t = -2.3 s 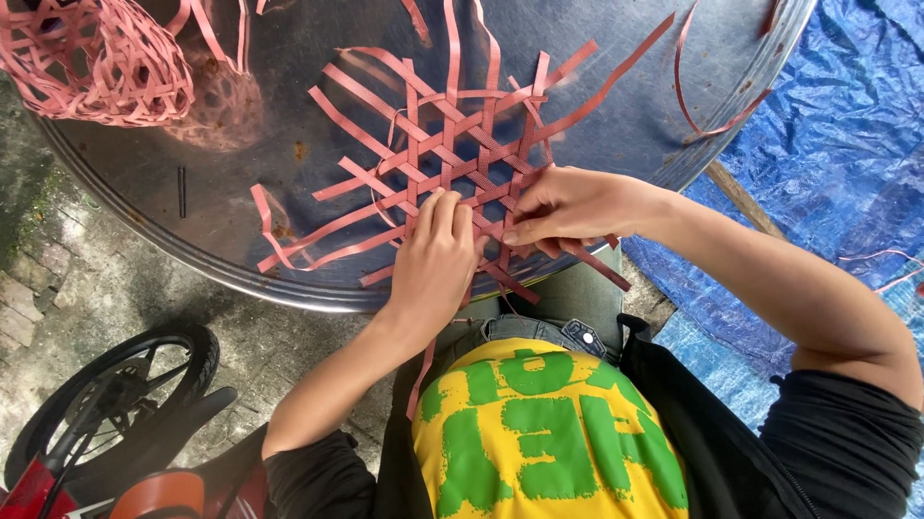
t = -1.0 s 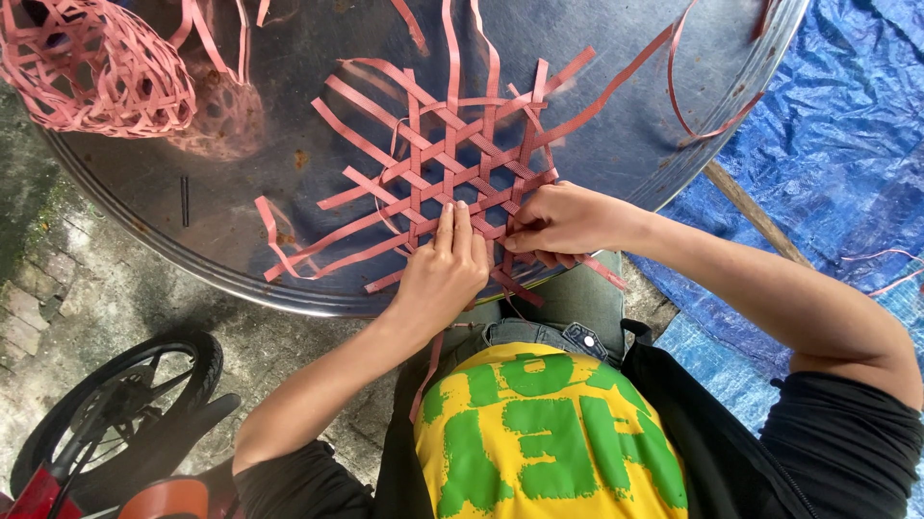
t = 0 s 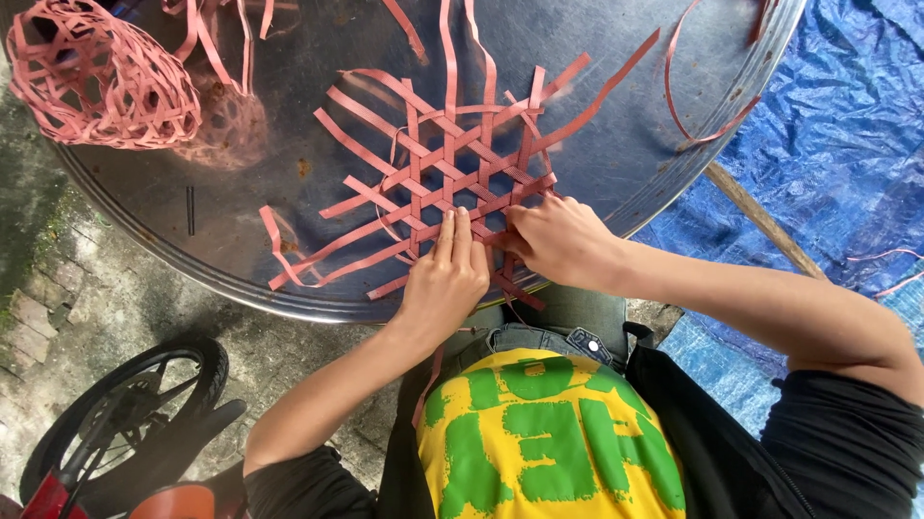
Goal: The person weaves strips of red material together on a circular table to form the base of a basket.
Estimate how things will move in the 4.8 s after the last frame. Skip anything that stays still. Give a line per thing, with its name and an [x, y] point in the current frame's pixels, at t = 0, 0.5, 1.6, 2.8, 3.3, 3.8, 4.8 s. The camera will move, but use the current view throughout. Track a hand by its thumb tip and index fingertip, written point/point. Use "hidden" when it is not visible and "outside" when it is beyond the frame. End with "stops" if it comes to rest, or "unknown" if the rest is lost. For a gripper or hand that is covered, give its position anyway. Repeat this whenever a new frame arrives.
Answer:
flat woven red strip basket base: [448, 183] [450, 184] [459, 181] [467, 167] [466, 172] [470, 176] [466, 168]
left hand: [470, 250]/[463, 242] [477, 250]/[464, 247] [482, 269]/[496, 227] [492, 264]/[490, 217] [510, 305]/[539, 280] [514, 316]/[534, 298] [493, 285]/[514, 267]
right hand: [502, 245]/[529, 245] [523, 263]/[540, 245] [623, 237]/[619, 232] [580, 269]/[571, 275] [586, 265]/[566, 272] [557, 250]/[558, 244] [552, 235]/[552, 229]

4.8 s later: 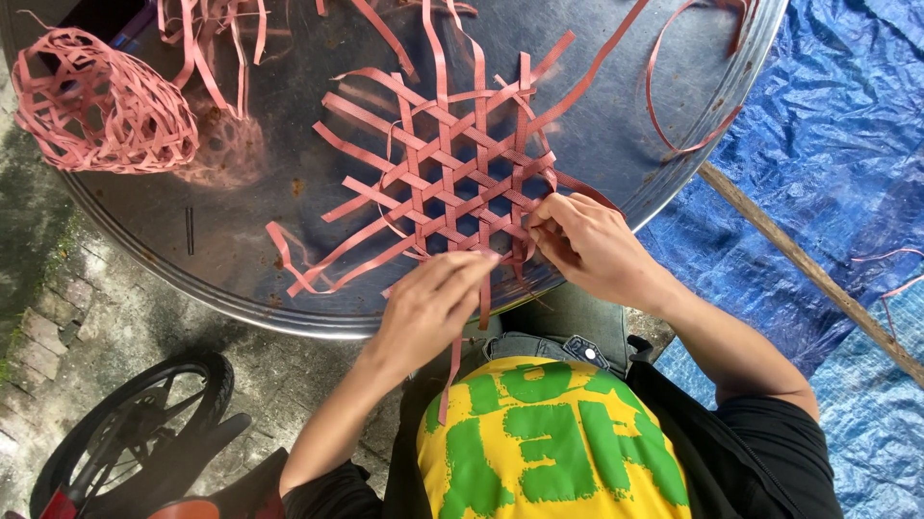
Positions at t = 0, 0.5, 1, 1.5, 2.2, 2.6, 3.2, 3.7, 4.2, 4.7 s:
flat woven red strip basket base: [448, 172] [427, 172] [415, 171] [414, 176] [413, 174] [413, 170] [412, 168] stops
left hand: [478, 286]/[498, 267] [456, 247]/[462, 236] [495, 259]/[495, 260] [467, 244]/[469, 257] [468, 239]/[472, 243] [478, 250]/[481, 258] [473, 259]/[475, 271] [472, 253]/[469, 264] [468, 244]/[468, 261] [467, 239]/[472, 246]
right hand: [533, 235]/[533, 228] [514, 245]/[519, 243] [502, 238]/[501, 233] [505, 232]/[489, 227] [494, 240]/[480, 227] [498, 237]/[486, 229] [498, 235]/[479, 224] [491, 233]/[474, 221] stops

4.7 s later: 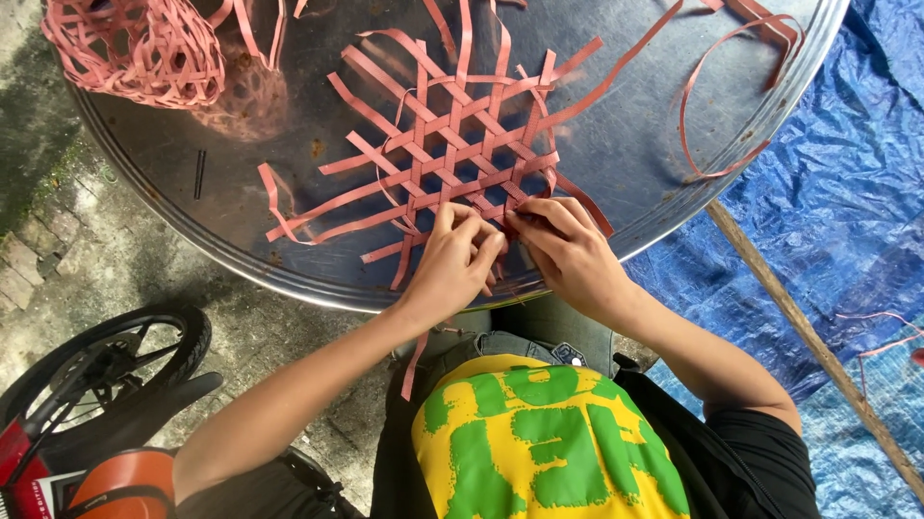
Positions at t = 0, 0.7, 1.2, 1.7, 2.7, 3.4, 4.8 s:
left hand: [497, 236]/[498, 243] [508, 253]/[494, 259] [506, 243]/[488, 257] [504, 246]/[495, 257] [503, 245]/[489, 250] [506, 245]/[489, 262] [511, 256]/[503, 260]
right hand: [521, 233]/[506, 218] [525, 237]/[512, 223] [525, 238]/[512, 225] [525, 237]/[510, 220] [534, 230]/[522, 217] [543, 237]/[519, 222] [535, 239]/[526, 211]

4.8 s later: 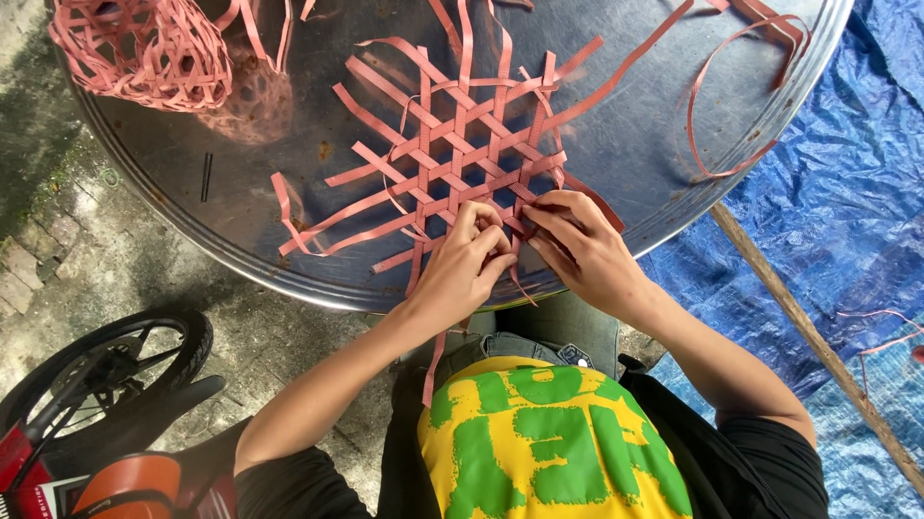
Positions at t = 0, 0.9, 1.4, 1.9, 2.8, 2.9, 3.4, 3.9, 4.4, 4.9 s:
flat woven red strip basket base: [458, 154] [461, 153] [480, 154] [484, 156] [489, 155] [492, 156] [493, 159] stops
left hand: [510, 254]/[502, 257] [469, 248]/[478, 229] [490, 246]/[484, 212] [496, 246]/[493, 221] [499, 238]/[497, 232] [499, 238]/[498, 231] [493, 239]/[492, 227] [493, 245]/[493, 232] stops
right hand: [534, 236]/[525, 208] [528, 244]/[522, 246] [525, 244]/[511, 238] [512, 238]/[510, 218] [519, 236]/[516, 231] [517, 243]/[512, 240] [521, 258]/[511, 247] [519, 255]/[516, 249] [516, 257]/[517, 251] [529, 273]/[525, 268]

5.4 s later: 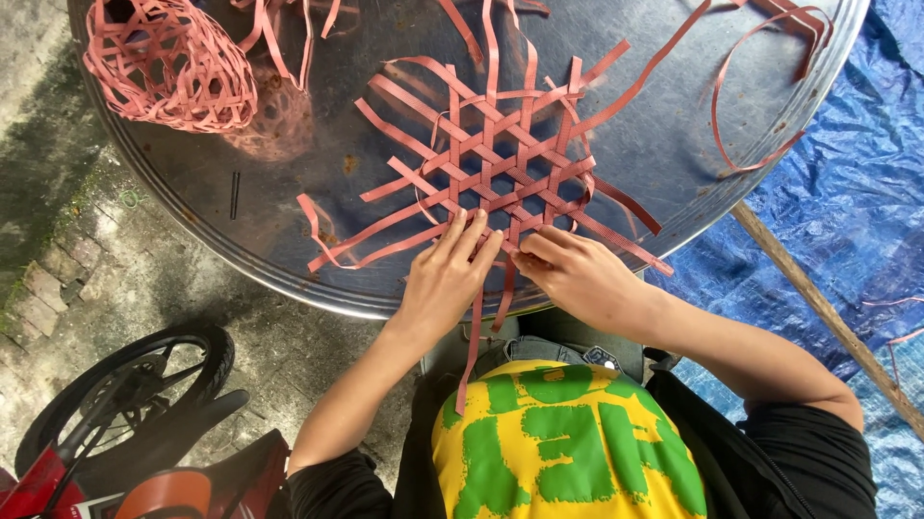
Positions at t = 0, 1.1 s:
left hand: [482, 251]/[495, 234] [504, 249]/[498, 235]

